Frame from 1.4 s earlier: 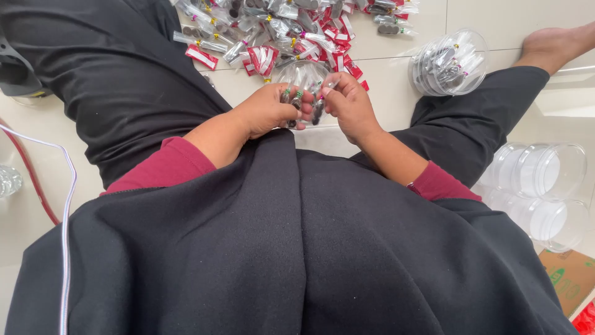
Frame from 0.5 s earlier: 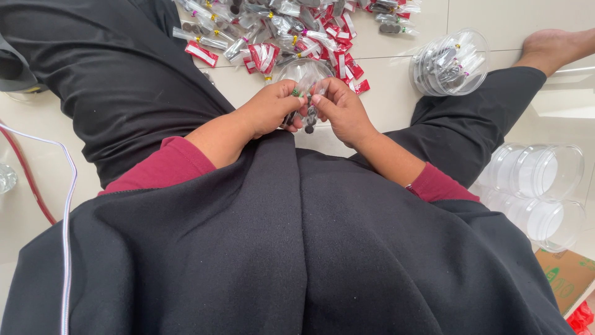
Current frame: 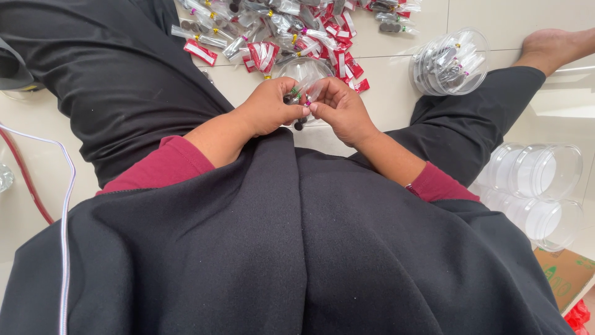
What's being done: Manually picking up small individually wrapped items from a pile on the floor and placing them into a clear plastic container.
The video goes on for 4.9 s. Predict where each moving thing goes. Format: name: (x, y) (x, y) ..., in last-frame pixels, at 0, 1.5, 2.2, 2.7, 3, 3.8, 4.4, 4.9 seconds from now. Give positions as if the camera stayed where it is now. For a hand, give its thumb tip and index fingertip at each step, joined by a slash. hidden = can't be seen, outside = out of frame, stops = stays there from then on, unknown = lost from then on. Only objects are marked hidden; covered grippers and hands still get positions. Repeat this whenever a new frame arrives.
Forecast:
clear packet of dark sweets with purple tie: (304, 109) (305, 101) (304, 99) (302, 92) (301, 88) (293, 81) (298, 86) (301, 89)
bunch of clear packets with green ties: (292, 96) (293, 93) (286, 85) (288, 87) (282, 87) (278, 79) (281, 81) (288, 91)
purple metallic twist tie: (307, 103) (308, 98) (314, 92) (312, 90) (313, 92) (314, 96) (312, 100) (312, 106)
left hand: (306, 110)/(303, 102) (293, 101)/(288, 87) (307, 90)/(300, 87) (310, 103)/(301, 87) (301, 103)/(296, 84) (297, 90)/(293, 80) (302, 93)/(294, 88) (306, 101)/(301, 95)
right hand: (310, 107)/(311, 94) (318, 100)/(318, 106) (331, 90)/(328, 97) (331, 90)/(329, 98) (353, 78)/(352, 79) (334, 101)/(333, 103) (319, 106)/(317, 106) (322, 107)/(321, 111)

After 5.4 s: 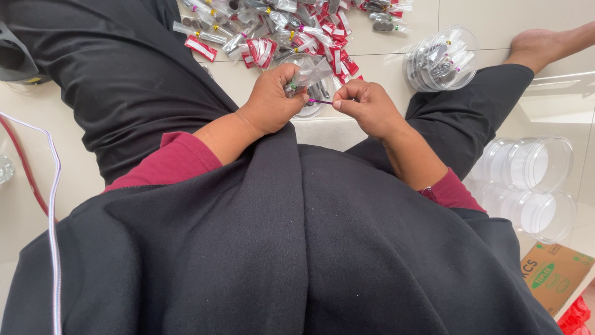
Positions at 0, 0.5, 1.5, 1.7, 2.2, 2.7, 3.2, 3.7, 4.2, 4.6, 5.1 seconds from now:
clear packet of dark sweets with purple tie: (306, 85) (307, 84) (301, 82) (311, 87) (321, 92) (324, 93) (318, 88) (320, 93) (319, 93) (316, 96) (322, 99)
bunch of clear packets with green ties: (292, 87) (291, 87) (288, 84) (296, 90) (305, 97) (309, 100) (299, 95) (303, 97) (302, 97) (291, 86) (297, 90)
purple metallic twist tie: (317, 101) (320, 102) (314, 80) (324, 90) (331, 94) (331, 100) (324, 94) (329, 96) (336, 94) (338, 107) (339, 86)
left hand: (306, 96)/(304, 88) (306, 94)/(304, 86) (310, 88)/(307, 88) (315, 100)/(314, 96) (319, 103)/(318, 102) (322, 104)/(320, 104) (313, 102)/(312, 101) (319, 106)/(315, 112) (318, 103)/(313, 108) (303, 93)/(313, 84) (316, 105)/(315, 91)
right hand: (336, 107)/(335, 107) (342, 110)/(342, 110) (312, 111)/(310, 107) (322, 98)/(323, 96) (325, 100)/(329, 99) (338, 93)/(342, 91) (368, 68)/(366, 73) (332, 85)/(336, 85) (351, 77)/(354, 81) (346, 83)/(345, 82) (325, 98)/(328, 89)

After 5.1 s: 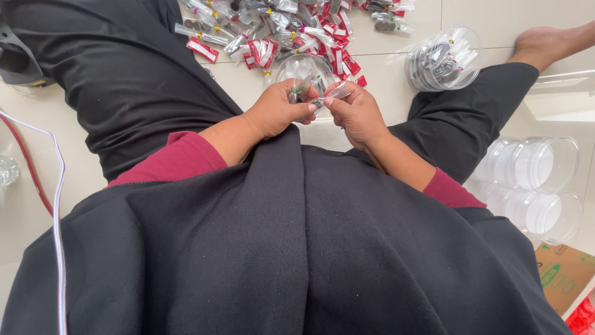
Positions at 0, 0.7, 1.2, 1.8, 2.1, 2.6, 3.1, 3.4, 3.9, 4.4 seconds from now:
clear packet of dark sweets with purple tie: (322, 100) (320, 104) (319, 106) (321, 100) (319, 99) (306, 87) (312, 96) (315, 96) stops
bunch of clear packets with green ties: (297, 92) (294, 92) (294, 92) (295, 91) (297, 94) (284, 85) (290, 90) (294, 93) stops
purple metallic twist tie: (338, 87) (338, 88) hidden hidden hidden (329, 89) (315, 97) stops
left hand: (316, 107)/(315, 93) (311, 102)/(309, 99) (309, 102)/(308, 102) (316, 103)/(313, 97) (315, 110)/(311, 101) (304, 94)/(300, 90) (307, 103)/(305, 96) (308, 106)/(307, 97) (310, 106)/(309, 97) (311, 108)/(312, 99)

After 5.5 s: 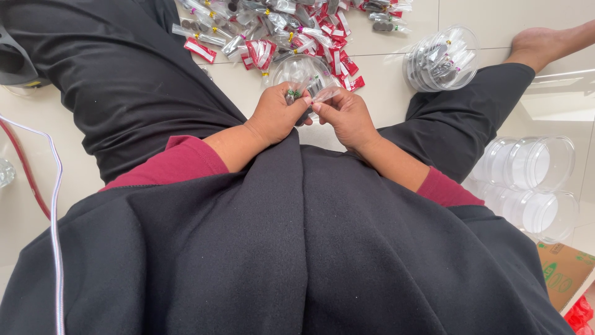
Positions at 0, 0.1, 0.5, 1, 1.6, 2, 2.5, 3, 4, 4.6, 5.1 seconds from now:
clear packet of dark sweets with purple tie: (311, 104) (310, 105) (310, 105) (305, 102) (320, 124) (317, 131) (312, 123) (304, 115) (309, 112) (308, 103) (302, 94)
bunch of clear packets with green ties: (292, 95) (291, 94) (290, 94) (289, 89) (303, 105) (304, 104) (301, 101) (285, 88) (289, 90) (287, 92) (279, 82)
purple metallic twist tie: (311, 101) (311, 102) (312, 103) (314, 101) (321, 117) (321, 120) (320, 113) (306, 108) (311, 109) (311, 106) (305, 100)
left hand: (308, 98)/(309, 100) (308, 97)/(309, 100) (306, 96)/(307, 99) (305, 92)/(305, 94) (317, 121)/(315, 121) (312, 127)/(312, 124) (311, 117)/(311, 118) (305, 100)/(300, 100) (311, 95)/(306, 93) (305, 104)/(305, 95) (300, 92)/(298, 86)
right hand: (312, 104)/(314, 100) (312, 104)/(314, 99) (312, 107)/(311, 99) (320, 107)/(321, 102) (322, 105)/(325, 106) (324, 106)/(325, 110) (327, 105)/(325, 103) (309, 117)/(308, 117) (315, 117)/(311, 123) (311, 118)/(306, 122) (313, 125)/(314, 109)

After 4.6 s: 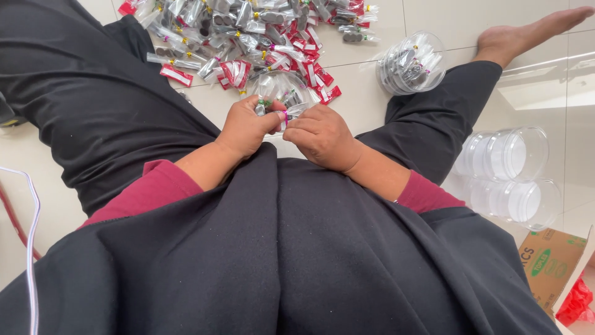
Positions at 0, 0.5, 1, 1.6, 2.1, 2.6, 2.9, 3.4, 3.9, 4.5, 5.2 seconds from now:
clear packet of dark sweets with purple tie: (284, 116) (279, 107) (282, 104) (283, 104) (281, 104) (288, 109) (292, 116) (297, 134) (296, 137) (288, 124) (281, 106)
bunch of clear packets with green ties: (263, 106) (255, 97) (259, 97) (259, 97) (256, 95) (264, 99) (269, 104) (280, 116) (282, 118) (271, 108) (259, 102)
purple metallic twist tie: (284, 119) (282, 112) (285, 115) (284, 111) (284, 108) (289, 109) (292, 115) (299, 127) (295, 131) (287, 123) (283, 109)
left hand: (282, 116)/(282, 108) (276, 106)/(274, 100) (280, 104)/(279, 98) (279, 105)/(279, 98) (280, 101)/(276, 95) (286, 110)/(283, 102) (290, 118)/(286, 109) (293, 136)/(291, 128) (291, 139)/(289, 134) (286, 122)/(285, 119) (277, 105)/(278, 99)
right hand: (285, 131)/(282, 135) (288, 138)/(289, 122) (304, 106)/(290, 125) (288, 124)/(288, 122) (288, 123)/(288, 121) (297, 112)/(294, 109) (304, 107)/(300, 106) (303, 109)/(303, 113) (296, 116)/(295, 117) (293, 131)/(291, 127) (300, 110)/(292, 124)

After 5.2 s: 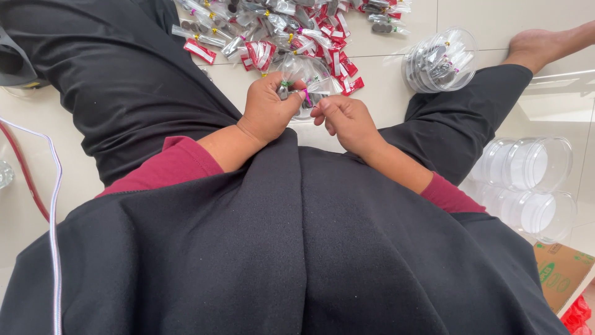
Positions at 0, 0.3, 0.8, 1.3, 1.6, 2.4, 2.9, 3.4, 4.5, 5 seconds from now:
clear packet of dark sweets with purple tie: (306, 94) (305, 94) (312, 105) (317, 122) (317, 129) (313, 107) (305, 99) (313, 101) (311, 105) (310, 110)
bunch of clear packets with green ties: (284, 88) (282, 87) (289, 91) (300, 102) (304, 108) (291, 95) (283, 89) (288, 93) stops
purple metallic twist tie: (307, 98) (306, 97) (312, 105) (318, 118) (318, 123) (313, 107) (307, 98) (313, 101) stops
left hand: (301, 93)/(303, 86) (302, 93)/(303, 87) (312, 106)/(310, 97) (311, 125)/(311, 118) (310, 131)/(309, 126) (309, 105)/(307, 102) (306, 97)/(302, 92) (309, 102)/(308, 94) (313, 99)/(308, 95) (313, 99)/(309, 97)
right hand: (324, 100)/(314, 114) (314, 111)/(311, 112) (312, 112)/(315, 107) (317, 110)/(318, 109) (322, 110)/(319, 116) (322, 115)/(317, 114) (318, 111)/(314, 104) (314, 104)/(314, 96) (311, 105)/(313, 103) (319, 101)/(319, 106)

